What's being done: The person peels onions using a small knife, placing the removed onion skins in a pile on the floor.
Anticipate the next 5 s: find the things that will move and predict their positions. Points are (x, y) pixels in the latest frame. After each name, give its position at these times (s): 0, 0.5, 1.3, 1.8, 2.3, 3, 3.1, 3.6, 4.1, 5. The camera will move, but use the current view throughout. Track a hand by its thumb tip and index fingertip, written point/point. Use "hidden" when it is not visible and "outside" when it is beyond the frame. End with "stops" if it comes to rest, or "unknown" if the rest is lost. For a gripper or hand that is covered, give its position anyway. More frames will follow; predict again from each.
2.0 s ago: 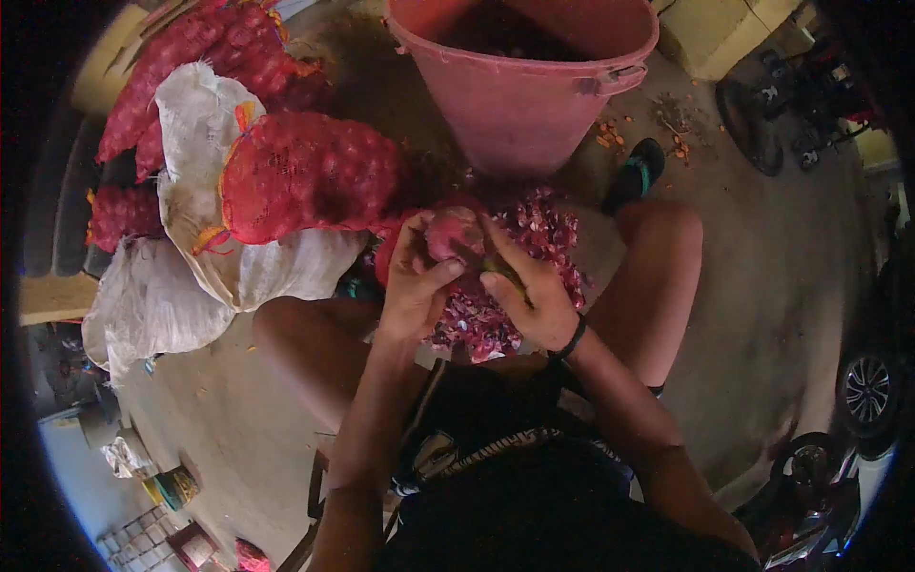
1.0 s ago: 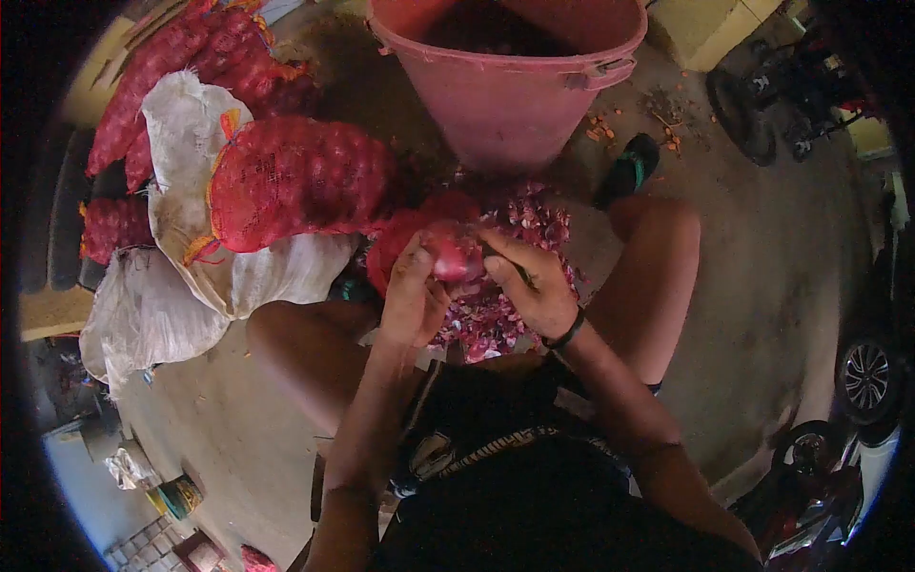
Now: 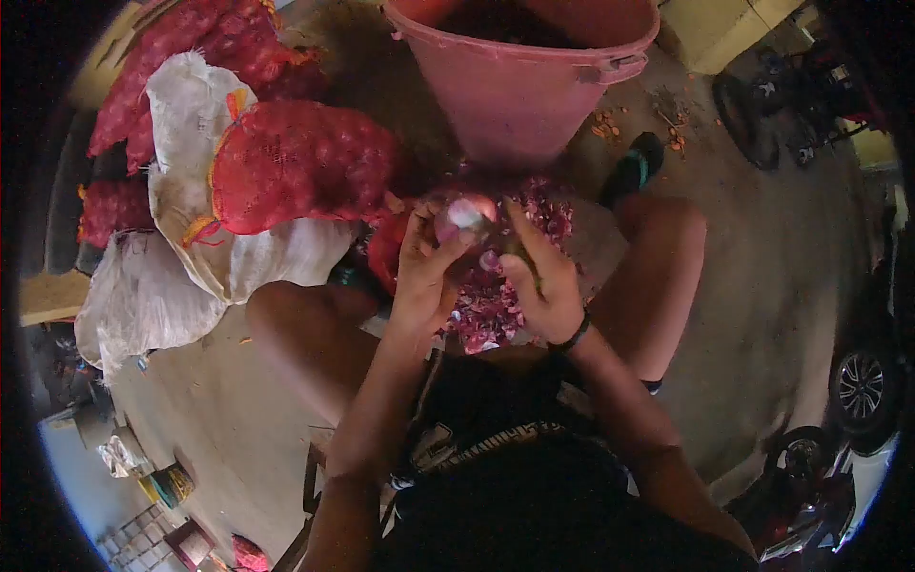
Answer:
large red onion: (463, 223) (470, 227) (457, 238) (474, 228) (500, 244) (476, 231) (462, 224) (489, 246) (496, 272) (463, 228)
small knife with yellow-green handle: (519, 252) (516, 245) (565, 251) (555, 247) (551, 243) (605, 222) (615, 218) (545, 251) (562, 258) (512, 265)
left hand: (466, 238)/(442, 207) (475, 243)/(453, 207) (433, 243)/(451, 196) (474, 231)/(472, 201) (515, 267)/(502, 226) (455, 236)/(464, 200) (447, 232)/(446, 196) (503, 273)/(476, 217) (491, 286)/(499, 235) (451, 239)/(443, 208)
right hand: (506, 260)/(514, 208) (517, 252)/(514, 208) (577, 216)/(552, 192) (539, 261)/(553, 202) (538, 253)/(546, 237) (588, 214)/(591, 209) (594, 211)/(596, 209) (522, 261)/(527, 266) (531, 269)/(538, 266) (502, 273)/(510, 216)

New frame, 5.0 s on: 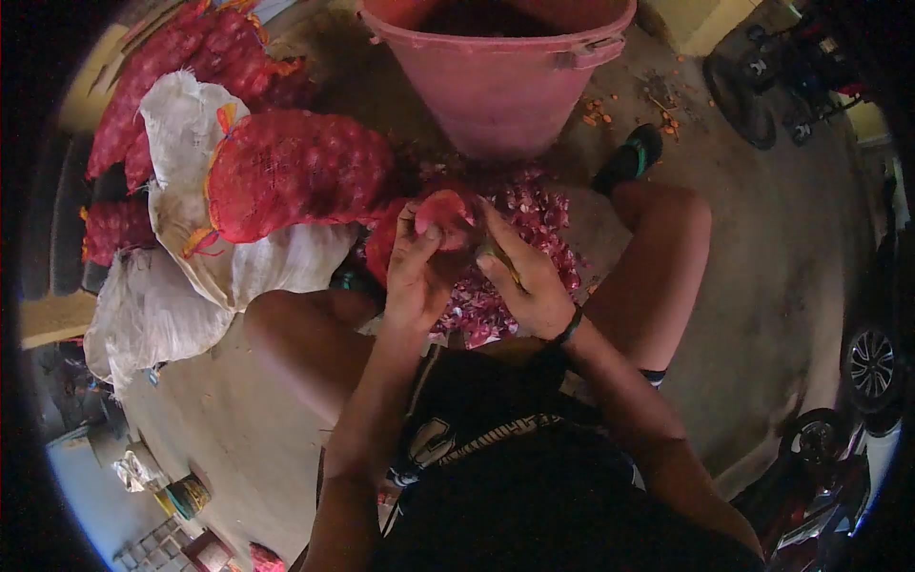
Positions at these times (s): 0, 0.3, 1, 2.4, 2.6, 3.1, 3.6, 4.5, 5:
large red onion: (445, 220) (446, 224) (457, 234) (457, 235) (458, 240) (437, 241) (455, 216) (455, 211) (458, 226)
small knife with yellow-green handle: (495, 253) (506, 246) (529, 240) (505, 257) (513, 256) (531, 308) (536, 242) (495, 242) (500, 245)
left hand: (432, 231)/(424, 202) (427, 234)/(420, 201) (437, 235)/(433, 208) (449, 258)/(440, 200) (444, 266)/(443, 204) (455, 277)/(438, 196) (445, 236)/(457, 184) (458, 242)/(437, 185) (455, 247)/(450, 200)
right hand: (485, 262)/(489, 204) (500, 244)/(493, 201) (514, 246)/(516, 215) (501, 272)/(497, 220) (512, 259)/(497, 224) (540, 289)/(504, 238) (529, 244)/(526, 220) (485, 251)/(487, 191) (492, 253)/(486, 202)

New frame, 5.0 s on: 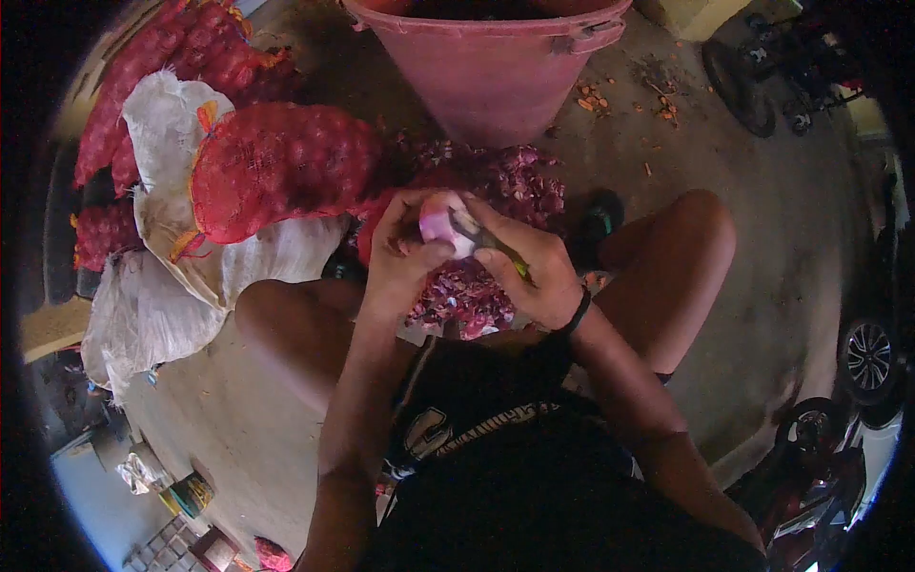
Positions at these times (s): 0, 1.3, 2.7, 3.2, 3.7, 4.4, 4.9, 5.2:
large red onion: (448, 225) (453, 242) (415, 230) (427, 216) (427, 217) (432, 218) (449, 235) (459, 239)
small knife with yellow-green handle: (493, 245) (492, 257) (568, 223) (487, 253) (489, 255) (493, 250) (524, 235) (558, 221)
left hand: (445, 248)/(439, 196) (429, 234)/(448, 211) (404, 271)/(405, 190) (430, 239)/(405, 191) (432, 237)/(406, 192) (439, 237)/(409, 190) (456, 274)/(433, 190) (464, 270)/(459, 199)
right hand: (484, 253)/(477, 198) (486, 268)/(475, 213) (575, 178)/(561, 156) (474, 265)/(472, 202) (478, 260)/(465, 209) (483, 254)/(471, 206) (510, 227)/(499, 195) (520, 215)/(517, 215)

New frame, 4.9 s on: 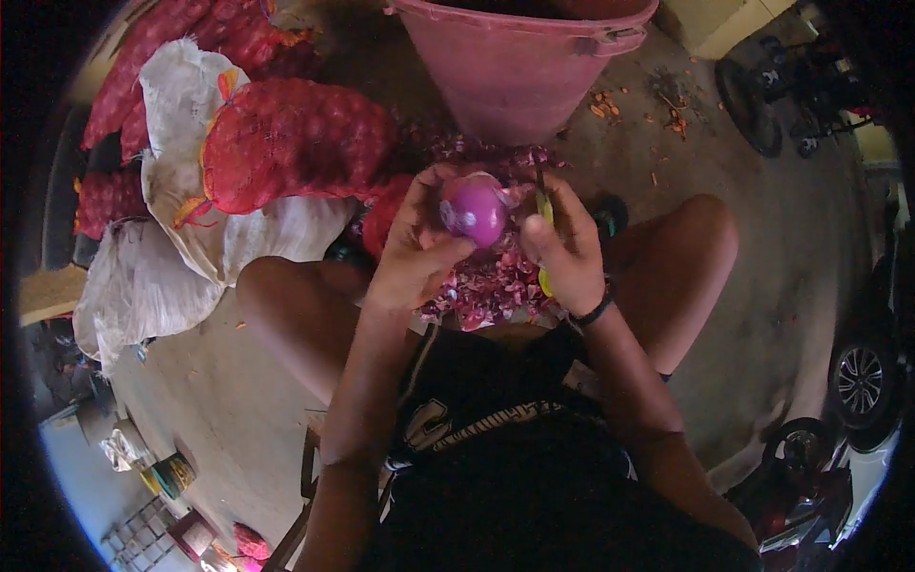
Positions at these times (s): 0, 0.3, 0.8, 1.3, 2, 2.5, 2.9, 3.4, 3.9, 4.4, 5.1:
large red onion: (472, 210) (480, 217) (461, 208) (461, 218) (464, 221) (433, 195) (453, 199) (444, 206) hidden hidden hidden
small knife with yellow-green handle: (545, 217) (576, 209) (510, 236) (514, 238) (560, 230) (600, 210) (511, 230) (545, 231) (551, 201) (514, 186) (509, 172)
left hand: (477, 248)/(459, 166) (484, 246)/(481, 180) (435, 207)/(458, 179) (430, 211)/(459, 185) (481, 254)/(461, 179) (440, 213)/(415, 163) (469, 219)/(428, 172) (448, 236)/(425, 169) (337, 48)/(371, 17) (419, 247)/(414, 244) (432, 238)/(429, 226)
right hand: (533, 207)/(522, 178) (540, 200)/(536, 201) (500, 246)/(504, 181) (500, 245)/(494, 187) (570, 187)/(549, 159) (619, 179)/(614, 147) (499, 245)/(503, 181) (548, 203)/(532, 169) (546, 203)/(539, 180) (518, 194)/(509, 176) (517, 181)/(507, 162)

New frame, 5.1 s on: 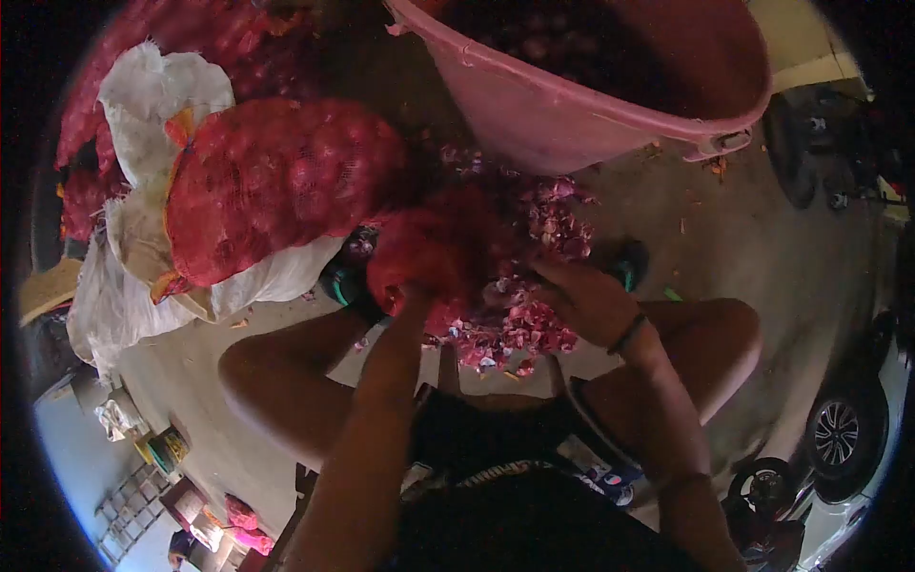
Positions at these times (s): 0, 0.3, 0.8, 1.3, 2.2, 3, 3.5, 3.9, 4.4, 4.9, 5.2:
red onion: hidden hidden (474, 361) (496, 386) (516, 398) (533, 384) (522, 414) (513, 394) (505, 377) (514, 401) (517, 390)
small knife with yellow-green handle: (538, 279) (545, 291) (561, 409) (563, 388) (561, 425) (576, 429) (596, 403) (565, 344) (545, 421) (560, 419) (574, 433)
left hand: (437, 277)/(434, 261) (403, 300)/(401, 273) (480, 396)/(472, 327) (505, 411)/(480, 348) (512, 426)/(503, 365) (502, 402)/(517, 341) (508, 435)/(525, 378) (497, 421)/(492, 357) (504, 395)/(483, 354) (505, 428)/(494, 362) (500, 427)/(499, 342)
right hand: (545, 294)/(536, 261) (548, 307)/(538, 267) (538, 429)/(542, 374) (553, 408)/(555, 346) (547, 444)/(556, 384) (578, 412)/(557, 375) (607, 375)/(587, 338) (558, 354)/(569, 309) (535, 418)/(552, 386) (565, 423)/(557, 379) (585, 440)/(578, 388)

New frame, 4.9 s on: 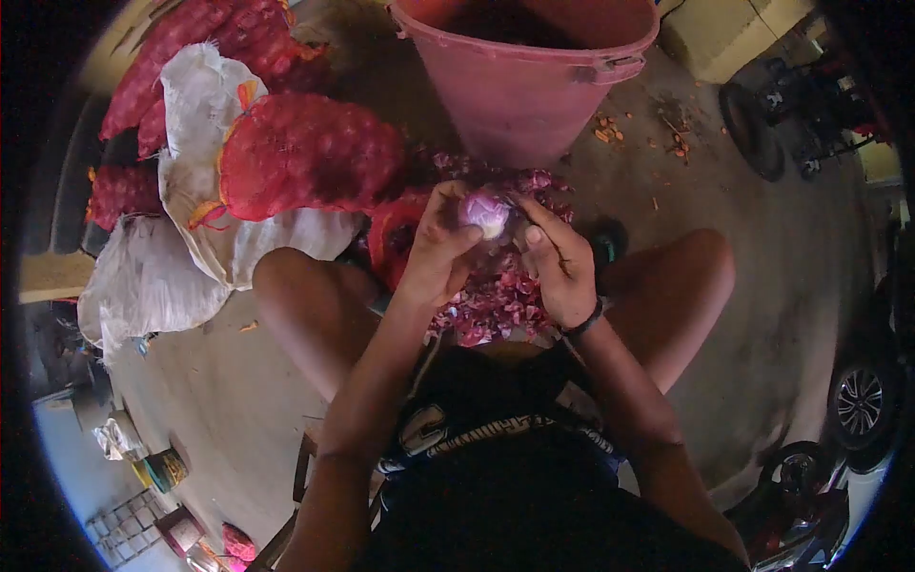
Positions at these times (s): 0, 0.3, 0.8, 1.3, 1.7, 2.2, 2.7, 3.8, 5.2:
red onion: (483, 214) (483, 201) (470, 209) (484, 223) (483, 233) (487, 241) (491, 243) (473, 220) (475, 213)
small knife with yellow-green handle: (528, 240) (538, 236) (557, 221) (531, 241) (539, 252) (530, 257) (541, 252) (553, 239) (534, 275)
left hand: (477, 231)/(466, 189) (471, 221)/(468, 174) (470, 225)/(458, 182) (498, 252)/(472, 197) (482, 249)/(477, 202) (483, 251)/(488, 210) (489, 268)/(491, 212) (460, 234)/(461, 179) (486, 243)/(452, 185)
right hand: (530, 235)/(518, 204) (546, 231)/(531, 195) (551, 218)/(554, 184) (517, 252)/(522, 196) (539, 262)/(540, 209) (528, 262)/(517, 226) (543, 261)/(525, 224) (548, 228)/(545, 196) (533, 247)/(523, 194)

